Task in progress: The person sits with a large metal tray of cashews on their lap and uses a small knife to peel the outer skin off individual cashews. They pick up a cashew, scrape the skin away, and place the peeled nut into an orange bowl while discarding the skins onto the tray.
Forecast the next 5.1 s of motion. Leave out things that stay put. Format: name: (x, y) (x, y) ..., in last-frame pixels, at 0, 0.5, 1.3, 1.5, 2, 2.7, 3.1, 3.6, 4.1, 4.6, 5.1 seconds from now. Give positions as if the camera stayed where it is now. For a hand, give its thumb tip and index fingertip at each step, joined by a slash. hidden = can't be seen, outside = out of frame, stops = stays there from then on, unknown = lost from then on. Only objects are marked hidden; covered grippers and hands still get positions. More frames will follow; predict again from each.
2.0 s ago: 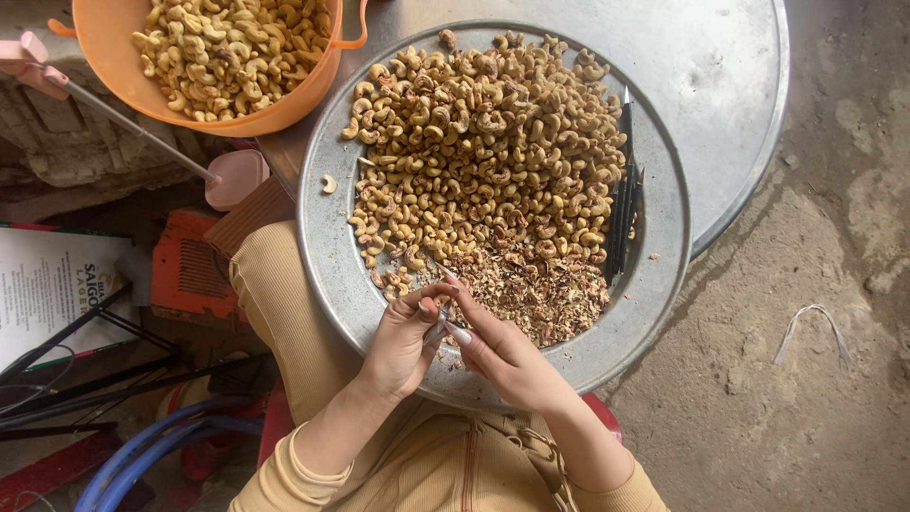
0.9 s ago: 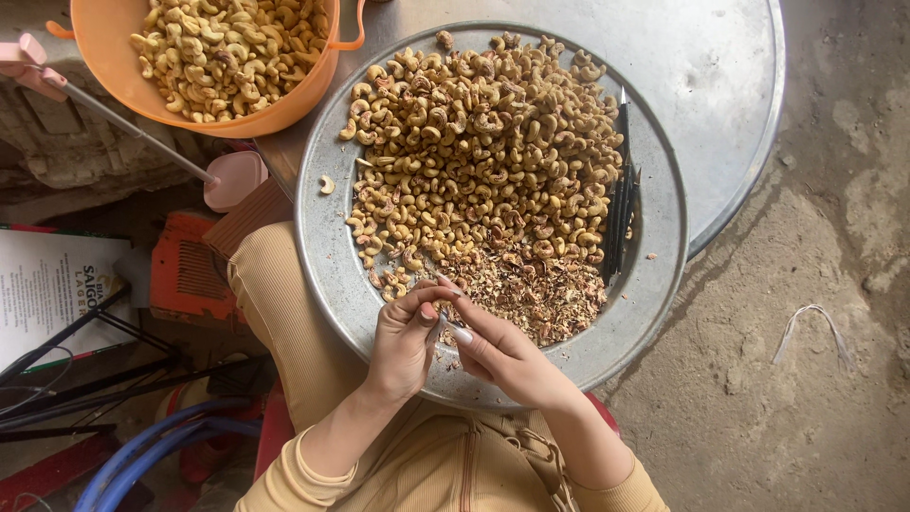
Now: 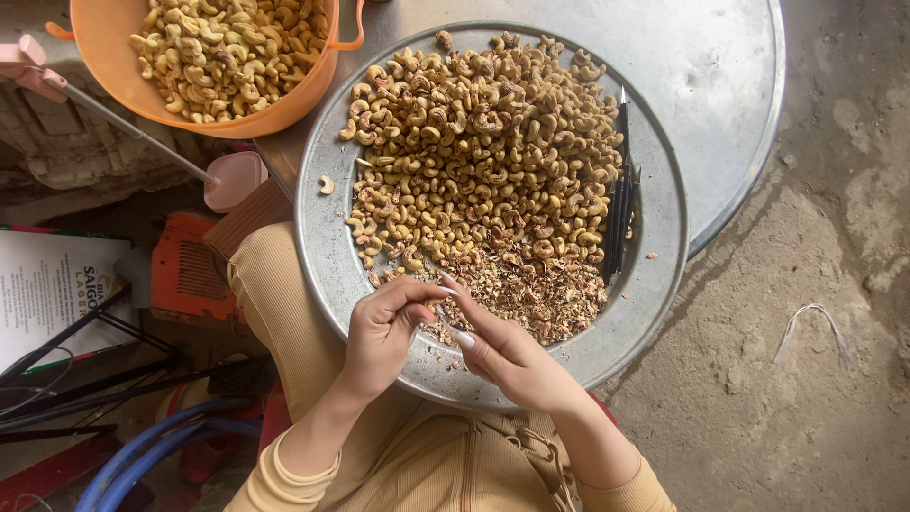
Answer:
small peeling knife: (455, 330) (453, 334) (451, 328) (445, 329) (443, 328) (463, 343) (463, 343) (456, 337) (460, 337) (502, 302) (492, 308)
left hand: (434, 304)/(446, 295) (433, 312)/(450, 303) (416, 312)/(436, 295) (424, 316)/(442, 297) (427, 322)/(438, 303) (432, 316)/(447, 305) (434, 316)/(449, 307) (426, 314)/(445, 304) (423, 315)/(450, 303) (374, 277)/(385, 294) (378, 247)/(393, 243)
right hand: (459, 338)/(437, 286) (455, 341)/(431, 303) (457, 339)/(450, 274) (448, 337)/(440, 274) (446, 342)/(450, 283) (467, 334)/(435, 294) (466, 334)/(432, 293) (450, 331)/(415, 281) (466, 332)/(430, 284) (498, 311)/(499, 259) (494, 320)/(489, 267)

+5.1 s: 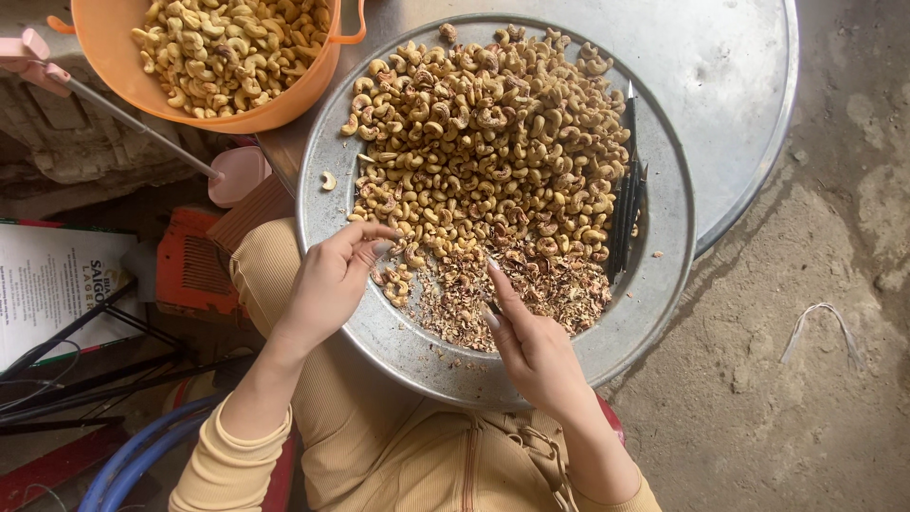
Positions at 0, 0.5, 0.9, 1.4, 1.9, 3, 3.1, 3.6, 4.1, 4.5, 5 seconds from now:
small peeling knife: (493, 307) (487, 318) (480, 317) (483, 316) (465, 323) (455, 305) (450, 314) (443, 313) (453, 307) (461, 312) (446, 320)
cashew nut: hidden hidden (433, 266) (435, 280) (440, 299) (439, 297) (436, 298) (432, 295) (437, 294) (426, 292) (434, 300)
left hand: (379, 244)/(394, 240) (421, 281)/(402, 262) (429, 275)/(430, 263) (431, 284)/(449, 264) (432, 292)/(464, 283) (433, 299)/(453, 286) (432, 296)/(455, 286) (427, 296)/(451, 283) (432, 294)/(451, 282) (421, 290)/(440, 297) (430, 304)/(446, 287)
right hand: (496, 320)/(492, 265) (481, 331)/(479, 276) (477, 331)/(474, 274) (482, 329)/(476, 274) (474, 329)/(463, 269) (465, 316)/(468, 257) (465, 323)/(462, 260) (454, 320)/(449, 258) (456, 319)/(466, 255) (458, 326)/(487, 256) (451, 337)/(435, 287)

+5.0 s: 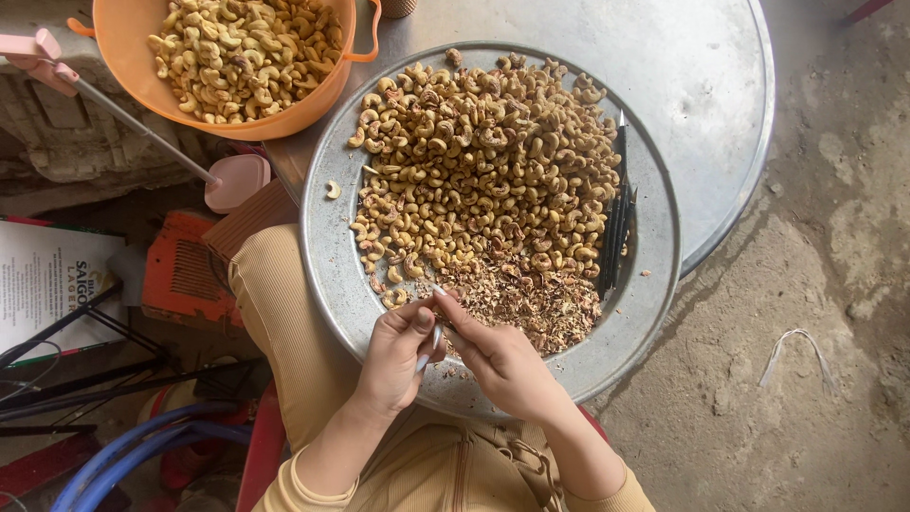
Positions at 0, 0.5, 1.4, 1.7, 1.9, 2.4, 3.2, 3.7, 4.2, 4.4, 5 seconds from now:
small peeling knife: (448, 327) (457, 323) (450, 321) (448, 323) (453, 332) (453, 328) (455, 331) (465, 313) (444, 325) stops
cashew nut: (434, 309) (437, 303) (439, 306) (436, 306) (439, 309) (439, 310) (394, 333) (393, 329) (391, 326) (391, 324) (379, 326)
cashew nut: hidden hidden hidden hidden hidden hidden hidden (411, 281) (428, 311) (424, 309) (418, 311)
left hand: (430, 312)/(445, 296) (431, 313)/(443, 290) (438, 319)/(437, 302) (436, 318)/(439, 307) (439, 320)/(440, 304) (438, 320)/(438, 304) (435, 313)/(436, 311) (406, 294)/(424, 282) (434, 317)/(438, 292) (434, 312)/(442, 298) (424, 308)/(430, 304)
right hand: (452, 343)/(438, 294) (460, 341)/(451, 287) (458, 332)/(451, 287) (455, 340)/(442, 291) (455, 343)/(442, 293) (457, 342)/(441, 294) (460, 332)/(444, 295) (466, 328)/(451, 280) (450, 337)/(433, 288) (451, 339)/(434, 290) (451, 334)/(424, 293)

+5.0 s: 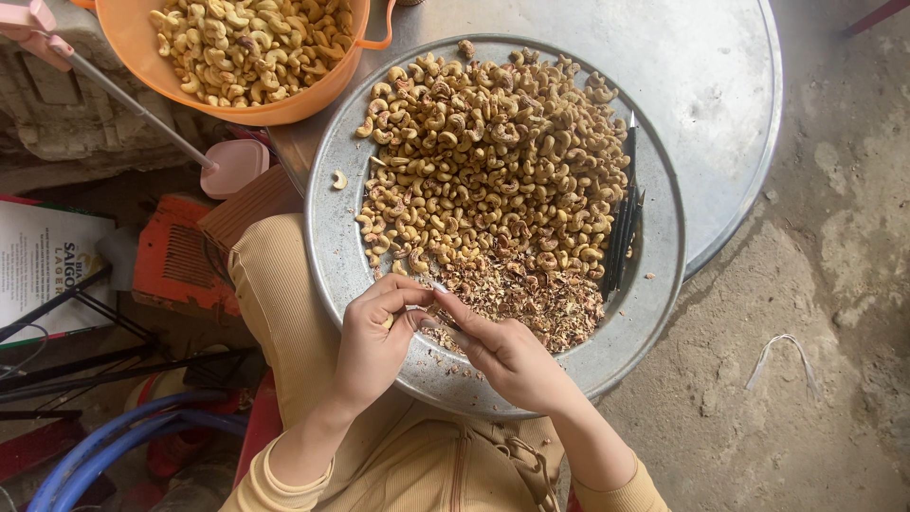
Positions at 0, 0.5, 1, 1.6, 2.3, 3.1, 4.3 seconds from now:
small peeling knife: (452, 327) (451, 318) (453, 323) (449, 317) (451, 323) (448, 321) (490, 319)
left hand: (432, 306)/(439, 302) (437, 306)/(444, 303) (433, 300)/(441, 300) (435, 303)/(440, 307) (434, 310)/(441, 312) (438, 316)/(443, 313) (409, 290)/(400, 277)
right hand: (460, 333)/(434, 291) (464, 331)/(439, 289) (463, 335)/(439, 291) (462, 328)/(439, 281) (453, 337)/(442, 283) (456, 335)/(444, 289) (489, 330)/(474, 287)

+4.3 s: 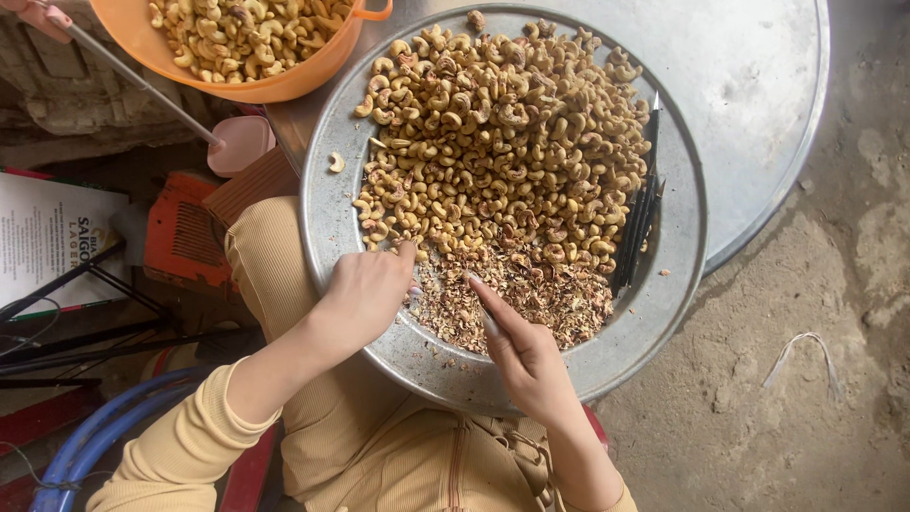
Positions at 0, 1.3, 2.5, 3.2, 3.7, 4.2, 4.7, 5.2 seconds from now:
small peeling knife: (486, 314) (449, 315) (468, 329) (457, 326) stops
cashew nut: hidden (433, 289) (418, 282) (442, 301) stops
left hand: (408, 278)/(399, 264) (426, 290)/(453, 282) (415, 286)/(433, 262) (438, 299)/(457, 294) (439, 303)/(457, 295) (437, 302)/(459, 301) (439, 320)/(449, 295) (435, 308)/(454, 301)
right hand: (485, 326)/(471, 280) (454, 319)/(433, 271) (466, 343)/(465, 285) (466, 335)/(464, 267) (465, 329)/(466, 263) (462, 335)/(458, 268) (462, 333)/(476, 279) (468, 334)/(467, 272)

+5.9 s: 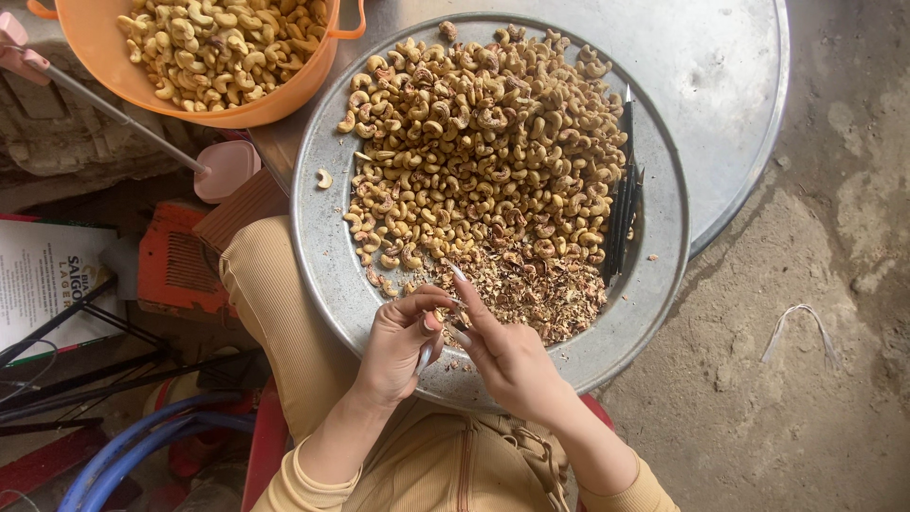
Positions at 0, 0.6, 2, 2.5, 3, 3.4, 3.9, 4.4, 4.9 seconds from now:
small peeling knife: (456, 329) (456, 323) (439, 321) (491, 307) (485, 317) (484, 321) (460, 320) (451, 315) (452, 317)
cashew nut: (439, 313) (430, 296) (416, 286) hidden hidden hidden hidden hidden hidden
cashew nut: hidden hidden hidden hidden hidden (401, 276) (437, 290) (434, 298) (434, 299)
left hand: (435, 312)/(451, 307) (420, 309)/(441, 285) (422, 300)/(410, 262) (365, 255)/(375, 235) (396, 298)/(386, 283) (406, 277)/(407, 279) (437, 296)/(449, 282) (439, 303)/(441, 286) (435, 298)/(441, 291)
right hand: (466, 337)/(455, 275) (461, 342)/(453, 286) (446, 333)/(435, 286) (491, 317)/(481, 268) (491, 327)/(474, 282) (485, 330)/(469, 283) (460, 332)/(446, 283) (460, 330)/(444, 283) (462, 328)/(439, 287)

